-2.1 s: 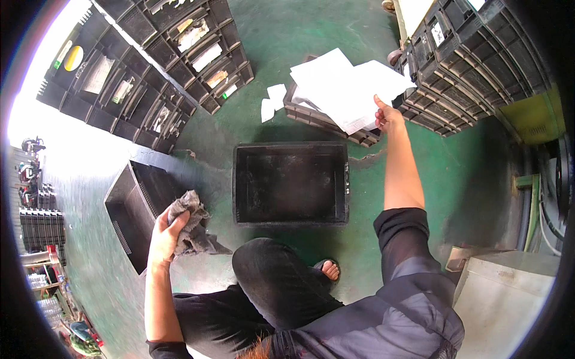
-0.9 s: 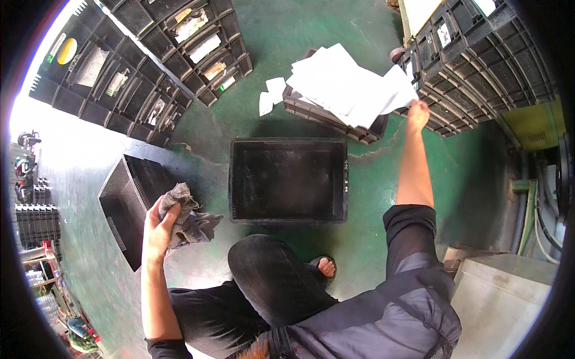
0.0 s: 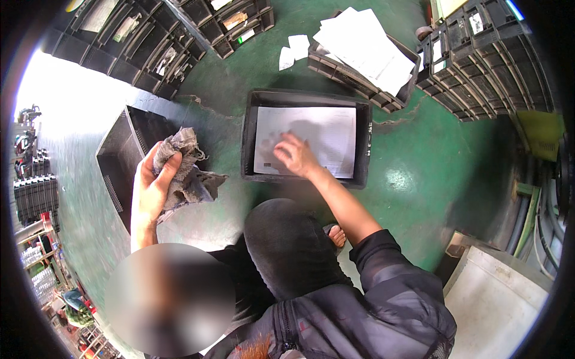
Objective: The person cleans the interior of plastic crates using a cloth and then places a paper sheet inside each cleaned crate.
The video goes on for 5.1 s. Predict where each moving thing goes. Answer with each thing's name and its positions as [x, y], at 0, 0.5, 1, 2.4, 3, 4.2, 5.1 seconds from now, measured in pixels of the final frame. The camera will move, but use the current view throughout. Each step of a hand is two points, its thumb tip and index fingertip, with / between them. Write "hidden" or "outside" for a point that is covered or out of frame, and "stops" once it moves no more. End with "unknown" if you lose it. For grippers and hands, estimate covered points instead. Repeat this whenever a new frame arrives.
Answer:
grey cleaning cloth: [185, 171] [195, 158] [191, 183] [212, 278] [196, 289] [303, 140] [294, 124]
black plastic crate: [306, 139] [306, 139] [298, 136] [154, 129] [131, 133] stops
black plastic crate: [133, 163] [133, 163] [133, 163] [145, 250] [162, 228] [297, 147] [306, 144]
white paper sheet: [305, 141] [308, 136] [133, 127] stops
left hand: [180, 153]/[184, 148] [177, 154]/[178, 147] [174, 180]/[162, 175] [194, 286]/[169, 273] [175, 294]/[168, 281] [247, 118]/[221, 102] [246, 146]/[229, 134]
right hand: [276, 154]/[277, 148] [298, 151]/[308, 134] [311, 178]/[306, 167] [172, 153]/[167, 135] [165, 191]/[170, 175] [352, 135]/[360, 112] [274, 141]/[275, 128]

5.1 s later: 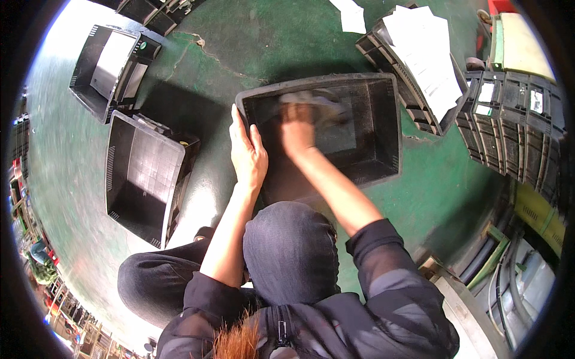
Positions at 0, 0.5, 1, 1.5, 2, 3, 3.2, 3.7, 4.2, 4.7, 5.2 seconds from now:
grey cleaning cloth: [314, 108] [354, 154] [298, 163] [277, 114] [288, 174] [240, 174] [245, 103] [355, 119] [391, 127] [305, 197] [371, 185]
black plastic crate: [322, 135] [316, 137] [316, 139] [318, 139] [318, 138] [322, 147] [324, 151] [323, 150] [326, 154] [328, 157] [377, 66]
left hand: [253, 124]/[234, 104] [250, 127]/[233, 107] [248, 128]/[232, 107] [246, 124]/[237, 105] [246, 121]/[234, 102] [228, 121]/[260, 110] [234, 115]/[262, 108] [267, 125]/[255, 107] [264, 127]/[255, 107] [267, 123]/[254, 103] [400, 92]/outside
right hand: [282, 119]/[287, 103] [364, 152]/[363, 147] [311, 167]/[306, 163] [260, 122]/[257, 108] [304, 173]/[296, 172] [253, 164]/[253, 158] [260, 80]/[269, 74] [361, 104]/[361, 96] [391, 131]/[390, 119] [295, 200]/[293, 194] [368, 177]/[375, 166]

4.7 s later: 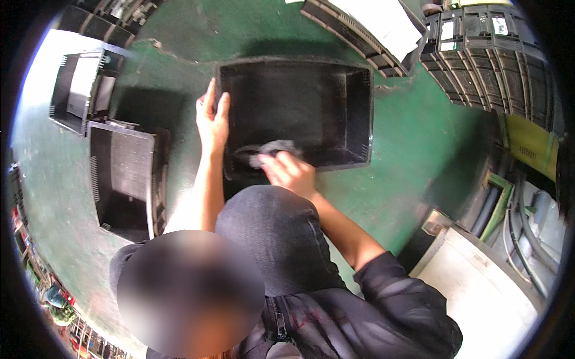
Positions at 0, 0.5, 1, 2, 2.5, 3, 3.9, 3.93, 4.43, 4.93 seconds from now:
grey cleaning cloth: [270, 152] [340, 128] [358, 144] [358, 144] [396, 92] [425, 67] [281, 66] [276, 72] [292, 63] [264, 111]
black plastic crate: [295, 117] outside [218, 79] [202, 14] [239, 72] [267, 90] [266, 93] [266, 93] [267, 93] [274, 96]
left hand: [228, 96]/[212, 80] outside [252, 162]/[272, 146] [240, 54]/[227, 36] [145, 59]/[160, 56] [184, 85]/[187, 90] [195, 88]/[187, 86] stops
right hand: [268, 165]/[265, 158] [342, 130]/[348, 119] [296, 79]/[273, 85] [320, 84]/[321, 88] [421, 121]/[420, 117] [495, 63]/[487, 54] [293, 96]/[295, 70] [285, 105]/[283, 80] [316, 79]/[304, 65] [266, 123]/[262, 120]

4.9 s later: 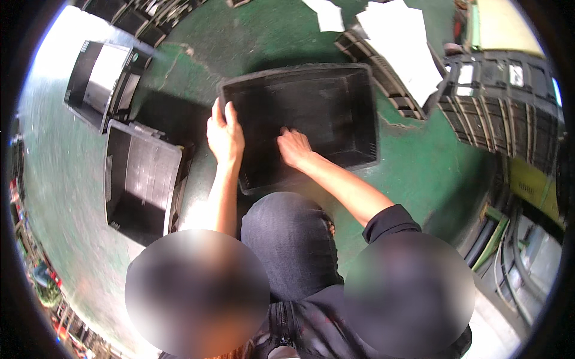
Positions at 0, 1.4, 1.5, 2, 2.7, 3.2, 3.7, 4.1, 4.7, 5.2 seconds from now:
grey cleaning cloth: [287, 136] [348, 225] [348, 225] [348, 225] [348, 225] [348, 225] [348, 225] [348, 225] hidden hidden
black plastic crate: [301, 126] [328, 79] [304, 80] [295, 133] [294, 135] [301, 131] [173, 68] [52, 142] [67, 92] [64, 97]
white paper sheet: [402, 47] [431, 52] [451, 56] [377, 74] [282, 120] [287, 119] [78, 69] stops
left hand: [230, 105]/[217, 100] [318, 34]/outside [233, 2]/outside [221, 130]/[220, 120] [216, 143]/[208, 135] [240, 148]/[219, 130] [89, 69]/[56, 62] [88, 207]/[54, 186] [64, 203]/[54, 185] [70, 221]/[62, 203]
right hand: [287, 148]/[283, 144] [479, 58]/[476, 59] [500, 63]/[494, 61] [350, 124]/[354, 114] [286, 148]/[280, 114] [287, 143]/[302, 111] [315, 66]/[327, 32] [100, 132]/[98, 102] [89, 85]/[103, 80] [85, 87]/[98, 86]

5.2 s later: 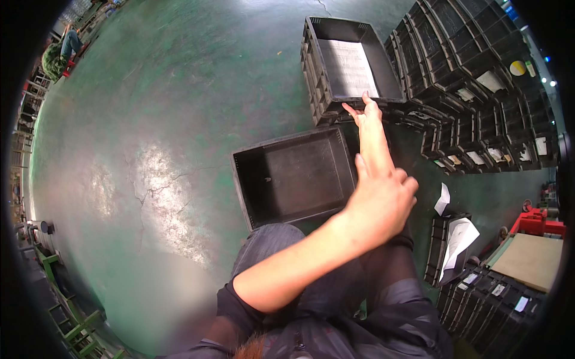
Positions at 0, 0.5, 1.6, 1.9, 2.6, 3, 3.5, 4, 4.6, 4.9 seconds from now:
grey cleaning cloth: hidden hidden [353, 314] [422, 317] [414, 255] [386, 217] [384, 245] [378, 256] [391, 222] [374, 237]
black plastic crate: [350, 66] [367, 70] stops
black plastic crate: [295, 178] [303, 178] [435, 218] [409, 236] [401, 251] [401, 251] [403, 256] stops
left hand: [402, 199]/[406, 185] [258, 192]/[245, 190] [453, 210]/[470, 189] [401, 214]/[402, 188] [388, 220]/[384, 206] [387, 221]/[385, 208] [392, 222]/[391, 210] stops
right hand: [365, 90]/[359, 98] [389, 138]/[385, 135] [363, 321]/[365, 319] [427, 330]/[427, 327] [423, 273]/[430, 268] [376, 233]/[383, 221] [375, 263]/[382, 254] [371, 269]/[370, 266] [387, 224]/[391, 223] [369, 242]/[371, 234]

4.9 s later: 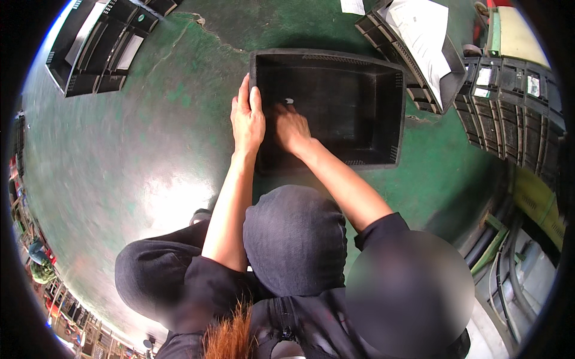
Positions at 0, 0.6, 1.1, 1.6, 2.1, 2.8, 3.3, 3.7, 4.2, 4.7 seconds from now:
grey cleaning cloth: [282, 112] [364, 103] [375, 109] [386, 115] [398, 121] [465, 180] [481, 157] [278, 81] [379, 34] [360, 28]
black plastic crate: [327, 109] [342, 32] [277, 74] [291, 61] [317, 11] [305, 89] [318, 89] [315, 90] stops
left hand: [255, 90]/[245, 75] [351, 1]/outside [271, 172]/[292, 158] [282, 150]/[300, 140] [350, 22]/outside [218, 86]/[218, 85] [236, 78]/[233, 83] [236, 80]/[232, 80] [238, 80]/[232, 71] [231, 83]/[228, 78]
right hand: [279, 126]/[273, 113] [398, 103]/[378, 76] [346, 104]/[319, 96] [343, 92]/[326, 82] [453, 101]/[412, 94] [521, 161]/[504, 164] unknown

